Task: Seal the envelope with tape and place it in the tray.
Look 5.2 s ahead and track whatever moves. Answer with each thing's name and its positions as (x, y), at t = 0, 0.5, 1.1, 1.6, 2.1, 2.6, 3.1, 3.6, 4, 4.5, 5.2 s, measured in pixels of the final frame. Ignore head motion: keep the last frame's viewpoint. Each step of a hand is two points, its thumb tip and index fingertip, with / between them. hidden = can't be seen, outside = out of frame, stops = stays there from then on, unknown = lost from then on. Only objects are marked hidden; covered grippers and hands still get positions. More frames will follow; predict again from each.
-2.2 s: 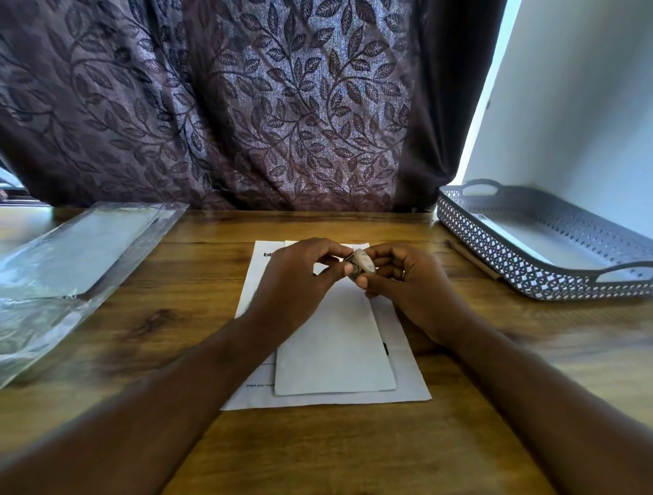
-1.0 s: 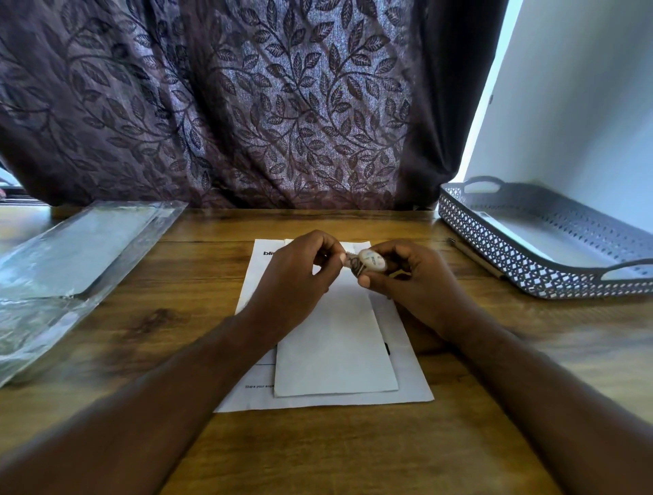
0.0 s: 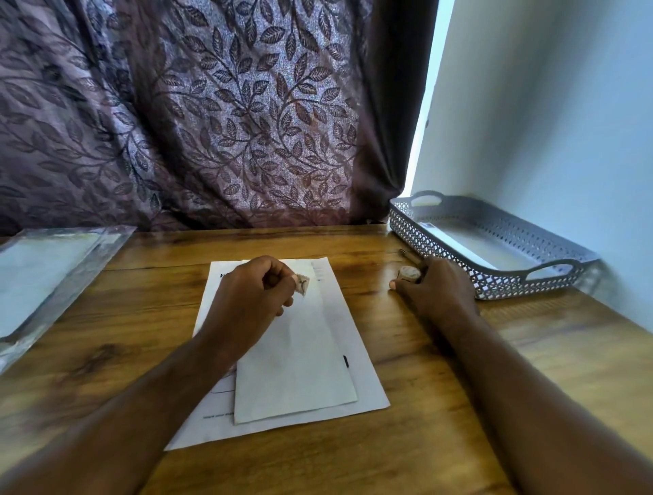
stamp-like piece of tape: (301, 284) (302, 283) (322, 278) (321, 279) (335, 270) (306, 275) (302, 287) (303, 288) (306, 289) stops
long white envelope: (293, 347) (293, 347) (292, 331) (294, 341) (320, 372) stops
left hand: (288, 275)/(290, 282) (288, 274)/(290, 280) (257, 266)/(246, 247) (266, 263)/(271, 255) (262, 291)/(264, 282) (308, 317)/(288, 286) (309, 305)/(288, 268) (307, 307)/(298, 283) (312, 306)/(300, 287) (313, 308)/(301, 296) (312, 310)/(300, 300)
right hand: (392, 280)/(420, 271) (296, 290)/(312, 300) (324, 278)/(331, 294) (323, 280)/(330, 292) (337, 275)/(336, 288) (313, 273)/(308, 274) (305, 281)/(312, 287) (304, 285)/(309, 284) (308, 288)/(323, 284) (309, 280)/(323, 282) (316, 286)/(323, 282)

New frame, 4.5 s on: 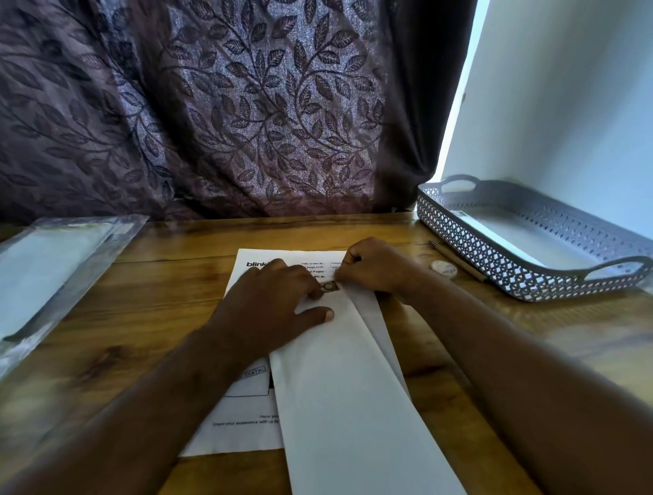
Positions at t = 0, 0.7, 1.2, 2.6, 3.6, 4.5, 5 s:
stamp-like piece of tape: (329, 286) (329, 286) (325, 286) (329, 287) (313, 248) (285, 193) (270, 197)
long white envelope: (345, 380) (345, 380) (345, 380) (345, 380) (328, 352) (318, 269) (320, 254)
left hand: (336, 308)/(321, 293) (335, 311)/(321, 298) (330, 316)/(323, 290) (330, 315)/(319, 290) (263, 252)/(255, 262) (292, 262)/(294, 250) (303, 259)/(307, 252)
right hand: (330, 274)/(346, 278) (337, 281)/(346, 277) (323, 281)/(345, 272) (345, 271)/(345, 271) (328, 269)/(333, 266) (340, 264)/(340, 272) (390, 276)/(384, 270)

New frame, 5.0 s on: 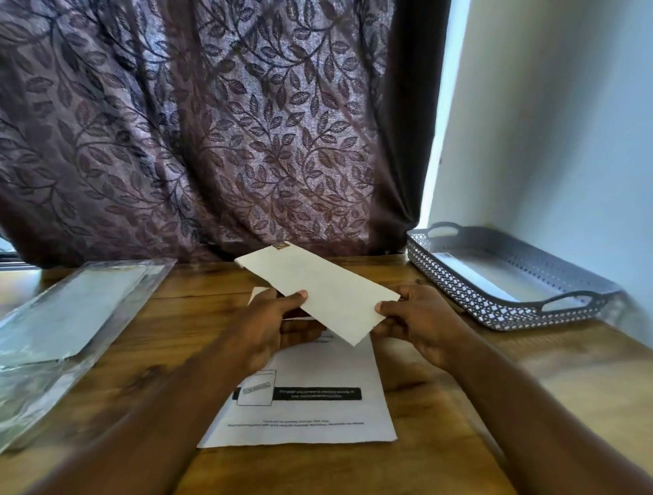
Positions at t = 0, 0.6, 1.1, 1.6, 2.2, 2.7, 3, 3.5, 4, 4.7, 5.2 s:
stamp-like piece of tape: (281, 245) (496, 195) hidden hidden hidden hidden hidden hidden hidden hidden hidden
long white envelope: (318, 288) (530, 242) (496, 264) (466, 274) stops
printed sheet of paper: (303, 359) (303, 359) (303, 359) (303, 359) (303, 359) (303, 359) (292, 349) (289, 348) (291, 342) (306, 344) (308, 359)
left hand: (306, 293)/(309, 288) (444, 360)/(435, 348) (444, 376)/(440, 360) (450, 386)/(441, 365) (423, 355)/(427, 347) (384, 328)/(388, 327) (267, 295)/(266, 298) (249, 295)/(235, 277) (238, 286)/(232, 270) (248, 292)/(252, 285) (246, 285)/(253, 291)
right hand: (376, 307)/(372, 302) (566, 271)/(563, 266) (520, 275)/(520, 269) (509, 276)/(511, 275) (447, 267)/(445, 271) (372, 318)/(373, 320) (323, 317)/(331, 297) (322, 314)/(326, 295) (343, 297)/(353, 274) (356, 289)/(350, 285) (362, 284)/(352, 287)

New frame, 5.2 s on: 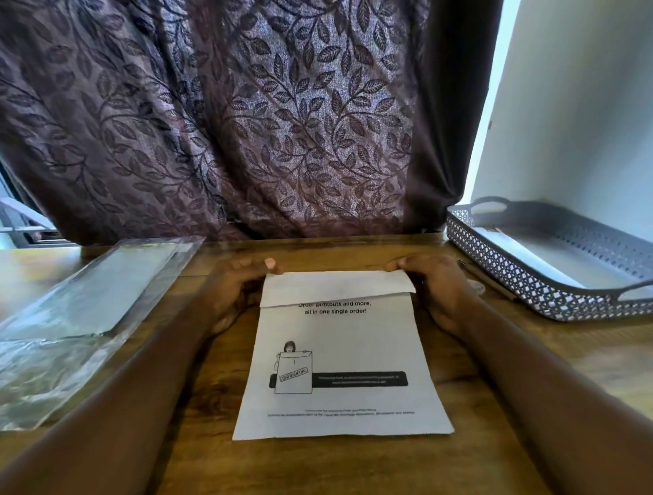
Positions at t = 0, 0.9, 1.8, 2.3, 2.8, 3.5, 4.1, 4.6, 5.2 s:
printed sheet of paper: (341, 345) (351, 364) (305, 352) (341, 344) (343, 325) (342, 307) (349, 317) (355, 339) (328, 320)
left hand: (274, 265)/(282, 271) (318, 281)/(318, 281) (343, 278)/(344, 268) (294, 275)/(295, 280) (278, 265)/(278, 267) (279, 276)/(293, 264) (302, 283)/(304, 278) (322, 286)/(326, 287) (289, 278)/(292, 278)
right hand: (400, 265)/(388, 268) (352, 283)/(356, 295) (357, 276)/(356, 278) (386, 270)/(385, 270) (386, 278)/(379, 274) (399, 271)/(390, 262) (389, 280)/(382, 267) (346, 284)/(344, 289) (380, 282)/(378, 287)

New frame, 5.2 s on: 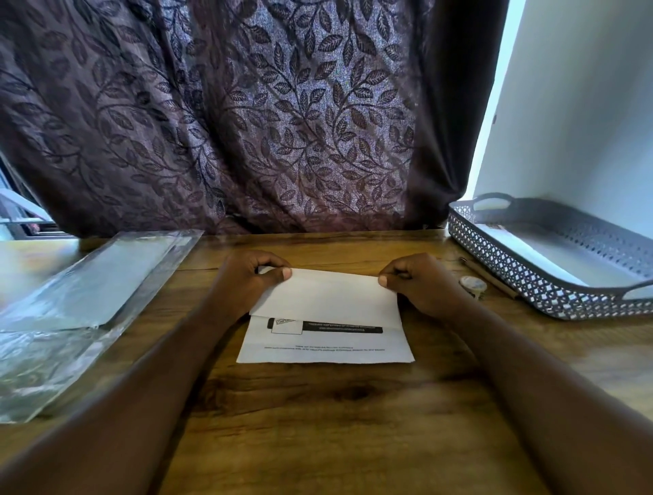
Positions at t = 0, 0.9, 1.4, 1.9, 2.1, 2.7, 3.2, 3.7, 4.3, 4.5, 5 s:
printed sheet of paper: (326, 315) (330, 311) (338, 302) (329, 268) (322, 264) (331, 261) (344, 246) (380, 237) (343, 252) (329, 249) (284, 235)
left hand: (288, 273)/(290, 273) (310, 266)/(310, 272) (281, 256)/(274, 269) (282, 256)/(288, 252) (276, 252)/(282, 248) (254, 228)/(291, 241) (307, 267)/(309, 248) (335, 264)/(332, 245) (306, 269)/(308, 255) (284, 247)/(289, 247) (345, 257)/(343, 251)
right hand: (380, 278)/(377, 283) (374, 266)/(371, 269) (391, 260)/(391, 265) (400, 252)/(391, 254) (391, 290)/(378, 249) (381, 268)/(378, 253) (388, 246)/(380, 241) (367, 248)/(353, 242) (403, 242)/(387, 241) (383, 260)/(370, 253) (348, 270)/(337, 276)

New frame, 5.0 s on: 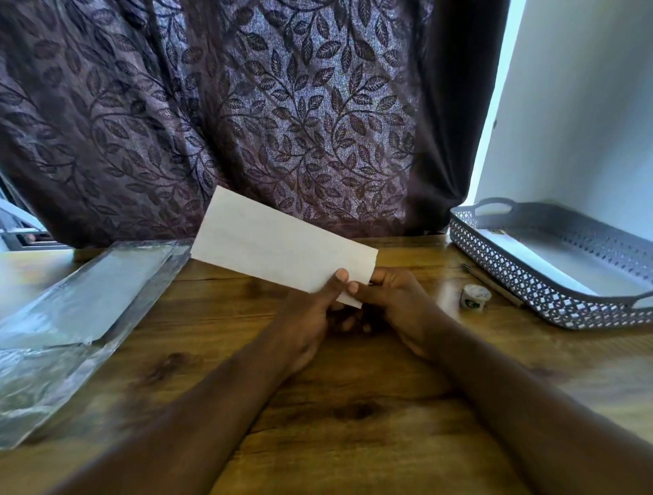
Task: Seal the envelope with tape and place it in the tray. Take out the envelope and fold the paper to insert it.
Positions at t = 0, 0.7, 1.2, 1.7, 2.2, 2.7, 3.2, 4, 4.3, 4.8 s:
printed sheet of paper: (283, 246) (317, 253) (322, 256) (331, 264) (334, 307) (329, 308) (310, 315) (322, 315) stops
long white envelope: (98, 292) (98, 292) (98, 292) (98, 292) (98, 292) (98, 292) (98, 292) (98, 292) (98, 293) (86, 306)
left hand: (346, 268)/(344, 261) (266, 241)/(273, 238) (263, 248)/(268, 240) (278, 270)/(273, 249) (294, 301)/(291, 292) (303, 308)/(298, 296) (215, 326)/(220, 311) outside outside outside
right hand: (349, 281)/(338, 287) (373, 281)/(361, 275) (383, 273)/(368, 272) (399, 268)/(391, 266) (386, 287)/(391, 278) (362, 300)/(356, 284) (332, 310)/(327, 289) outside outside/(13, 353) outside

